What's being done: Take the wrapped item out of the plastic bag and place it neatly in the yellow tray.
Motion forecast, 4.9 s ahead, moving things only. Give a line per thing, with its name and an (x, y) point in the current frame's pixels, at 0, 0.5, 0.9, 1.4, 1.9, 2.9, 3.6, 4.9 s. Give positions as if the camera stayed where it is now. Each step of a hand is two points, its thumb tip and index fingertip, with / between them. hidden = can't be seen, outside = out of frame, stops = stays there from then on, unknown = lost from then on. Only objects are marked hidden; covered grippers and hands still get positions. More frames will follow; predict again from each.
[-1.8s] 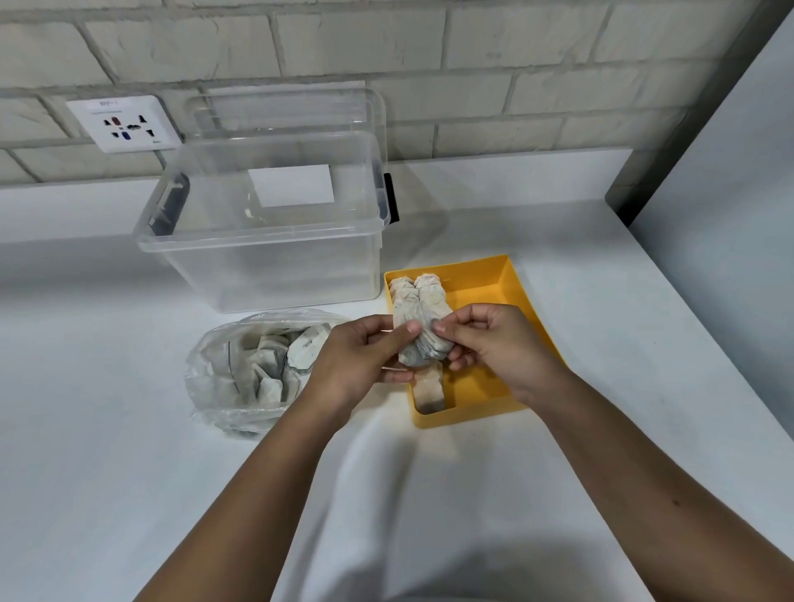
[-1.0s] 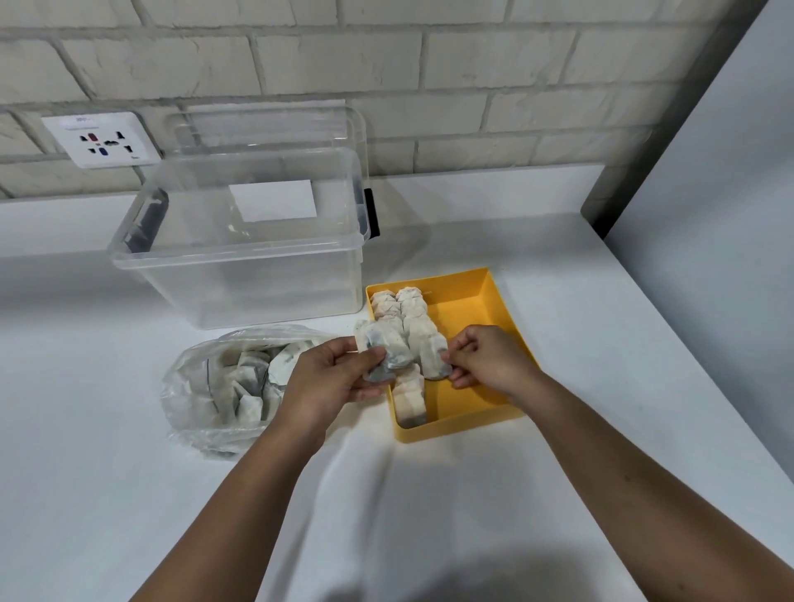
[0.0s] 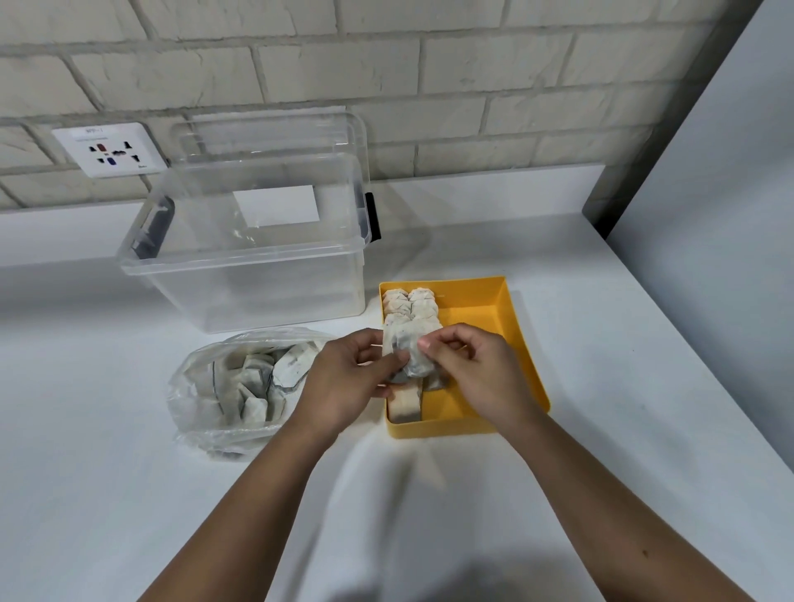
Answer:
small stack of white tea bags: (408, 349) (414, 355) (377, 342) (384, 352) (407, 351) (393, 351) (384, 348) (393, 346)
white tea bag: hidden (425, 361) (447, 375) (431, 377) (435, 386) hidden hidden hidden
left hand: (402, 353)/(404, 343) (409, 362)/(408, 351) (374, 349)/(378, 340) (381, 357)/(385, 349) (406, 351)/(405, 354) (396, 349)/(394, 358) (385, 344)/(382, 354) (390, 349)/(390, 360)
right hand: (424, 341)/(427, 342) (432, 348)/(439, 347) (452, 371)/(458, 372) (432, 378)/(446, 373) (423, 348)/(439, 345) (420, 360)/(428, 345) (457, 373)/(467, 370) (428, 355)/(441, 344)

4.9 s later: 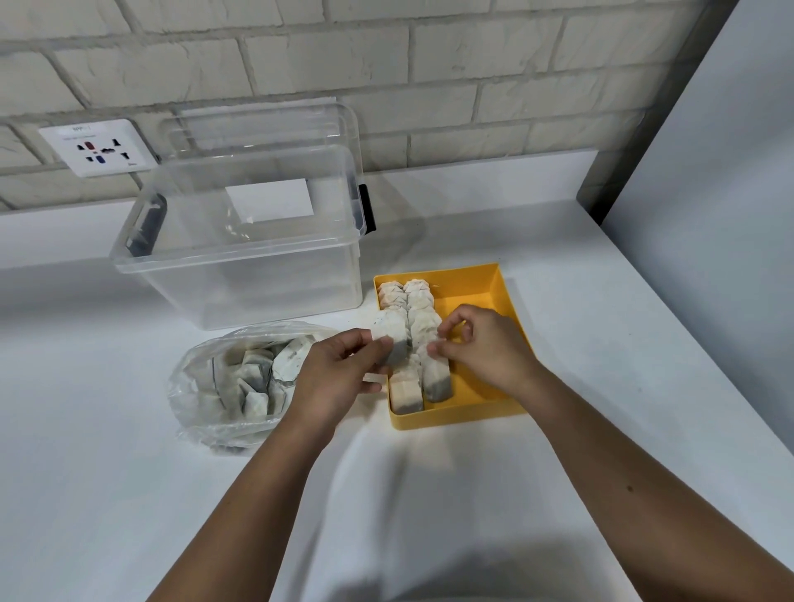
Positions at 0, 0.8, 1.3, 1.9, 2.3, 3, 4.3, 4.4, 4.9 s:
small stack of white tea bags: (391, 336) (438, 382) (438, 378) stops
small stack of white tea bags: hidden hidden hidden hidden hidden (230, 371) (253, 376) stops
left hand: (388, 340)/(389, 350) (390, 368)/(383, 349) (272, 332)/(272, 322) (265, 406)/(266, 374) (266, 401)/(263, 372) (227, 374)/(224, 380) (239, 372)/(240, 384) (238, 373)/(240, 386) (230, 371)/(231, 391)
right hand: (426, 344)/(439, 333) (444, 395)/(458, 394) (364, 354)/(369, 353) (289, 373)/(272, 340) (279, 356)/(281, 352) (293, 376)/(272, 360) (308, 355)/(305, 361) (310, 372)/(313, 363) (299, 353)/(293, 343)

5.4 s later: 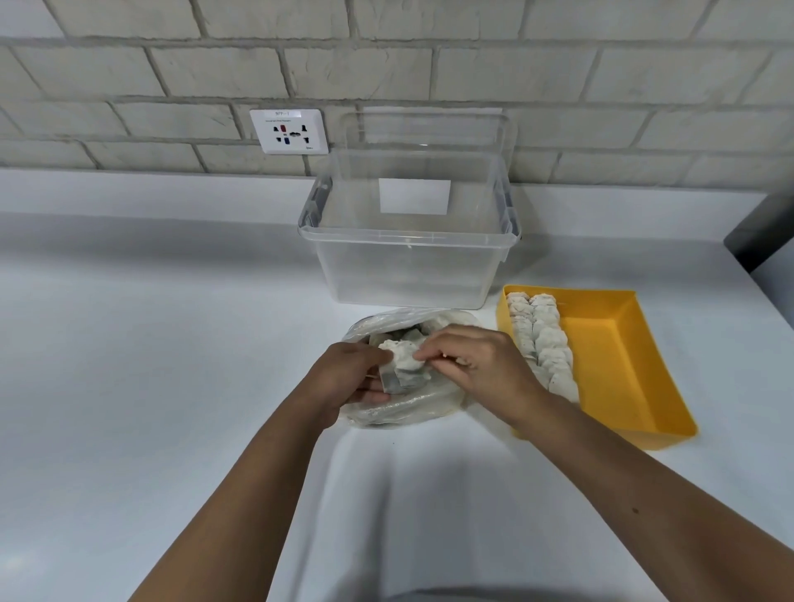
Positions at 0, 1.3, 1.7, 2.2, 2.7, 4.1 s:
small stack of white tea bags: (402, 365) (386, 353) (383, 345) (483, 344) (508, 352) (545, 354)
white tea bag: hidden hidden (450, 329) (563, 357) (572, 400) (568, 404)
left hand: (391, 357)/(397, 365) (385, 340)/(382, 354) (382, 328)/(386, 339) (476, 327)/(481, 332) (504, 336)/(506, 344) (549, 335)/(549, 346)
right hand: (428, 359)/(420, 352) (433, 358)/(434, 355) (457, 314)/(454, 318) (573, 336)/(572, 341) (569, 384)/(561, 382) (575, 331)/(576, 337)

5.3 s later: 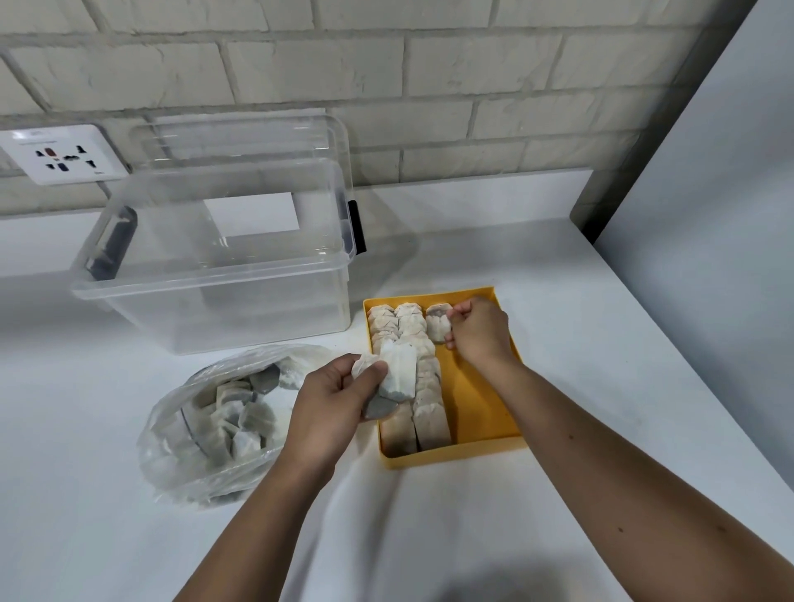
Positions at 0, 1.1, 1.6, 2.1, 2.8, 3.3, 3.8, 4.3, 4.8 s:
small stack of white tea bags: (390, 377) (384, 378) (394, 375) (455, 317) (442, 329) stops
white tea bag: (399, 370) (443, 330) (438, 328) (438, 328) hidden hidden hidden hidden hidden
small stack of white tea bags: hidden hidden hidden hidden hidden hidden hidden (230, 420) (181, 406)
left hand: (380, 364)/(390, 370) (382, 359)/(398, 364) (389, 359)/(395, 356) (374, 365)/(366, 342) (381, 380)/(372, 360) (217, 361)/(217, 355) (247, 459)/(234, 402) (240, 425)/(243, 404) (171, 415)/(175, 420)
right hand: (451, 307)/(448, 314) (453, 317)/(458, 317) (427, 329)/(433, 313) (466, 320)/(468, 319) (454, 324)/(463, 322) (338, 366)/(337, 363) (271, 431)/(285, 397) (241, 418)/(239, 412) (248, 455)/(260, 442)

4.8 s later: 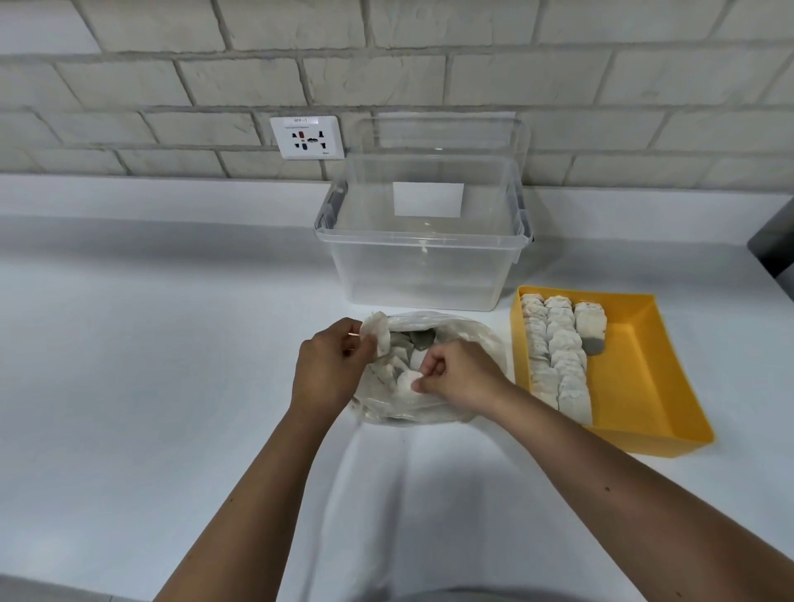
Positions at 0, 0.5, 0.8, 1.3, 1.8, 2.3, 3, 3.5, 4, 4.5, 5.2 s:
small stack of white tea bags: (376, 334) (410, 337) (427, 353) (400, 344) (390, 336) (405, 332) (424, 343) (394, 350) (422, 335) (379, 334) (381, 336)
left hand: (368, 338)/(370, 344) (399, 336)/(408, 349) (404, 335)/(421, 348) (382, 337)/(384, 351) (373, 331)/(376, 344) (391, 328)/(396, 343) (414, 339)/(419, 345) (384, 340)/(391, 350) (399, 333)/(418, 336) (380, 333)/(380, 332) (374, 330)/(379, 335)
right hand: (411, 388)/(422, 380) (435, 345)/(435, 338) (424, 327)/(427, 322) (451, 360)/(455, 348) (450, 377)/(450, 354) (436, 357)/(456, 364) (431, 336)/(432, 319) (454, 280)/(462, 280) (439, 325)/(446, 326) (417, 331)/(417, 334) (441, 374)/(441, 363)

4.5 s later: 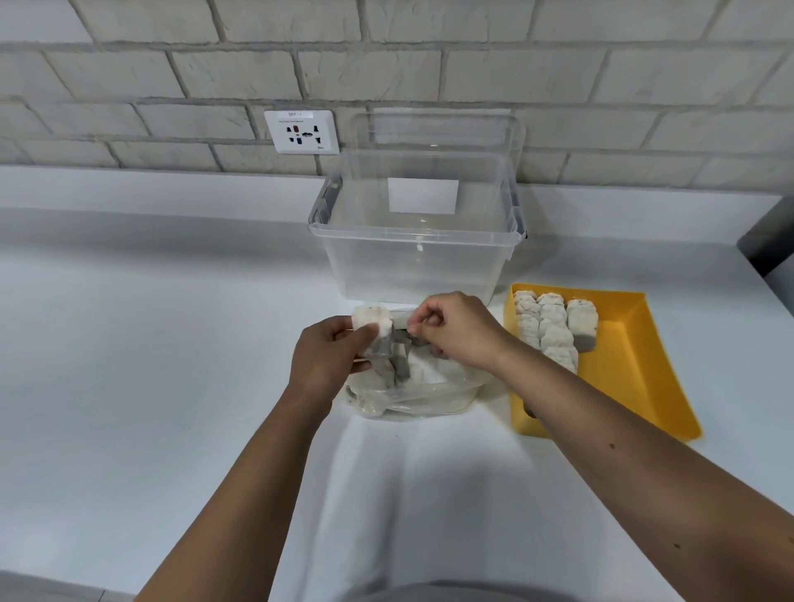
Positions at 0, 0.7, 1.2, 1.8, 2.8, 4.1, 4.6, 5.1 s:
small stack of white tea bags: (372, 329) (374, 331) (409, 339) (377, 338) (520, 334) (567, 342) (556, 348) (553, 351)
white tea bag: hidden hidden hidden (412, 363) (661, 361) (669, 318) (669, 318) hidden
white tea bag: hidden (428, 368) (418, 339) (381, 339) (522, 336) (574, 342) (627, 324) (577, 345)
left hand: (373, 328)/(373, 328) (367, 325)/(372, 330) (387, 322)/(405, 333) (369, 333)/(371, 336) (513, 327)/(515, 331) (553, 327)/(558, 338) (543, 333)/(548, 344) (539, 337)/(546, 347)
right hand: (410, 326)/(410, 329) (434, 369)/(433, 358) (416, 326)/(423, 321) (404, 381)/(428, 381) (637, 345)/(636, 339) (589, 332)/(588, 334) (645, 313)/(645, 317) (594, 344)/(593, 341)

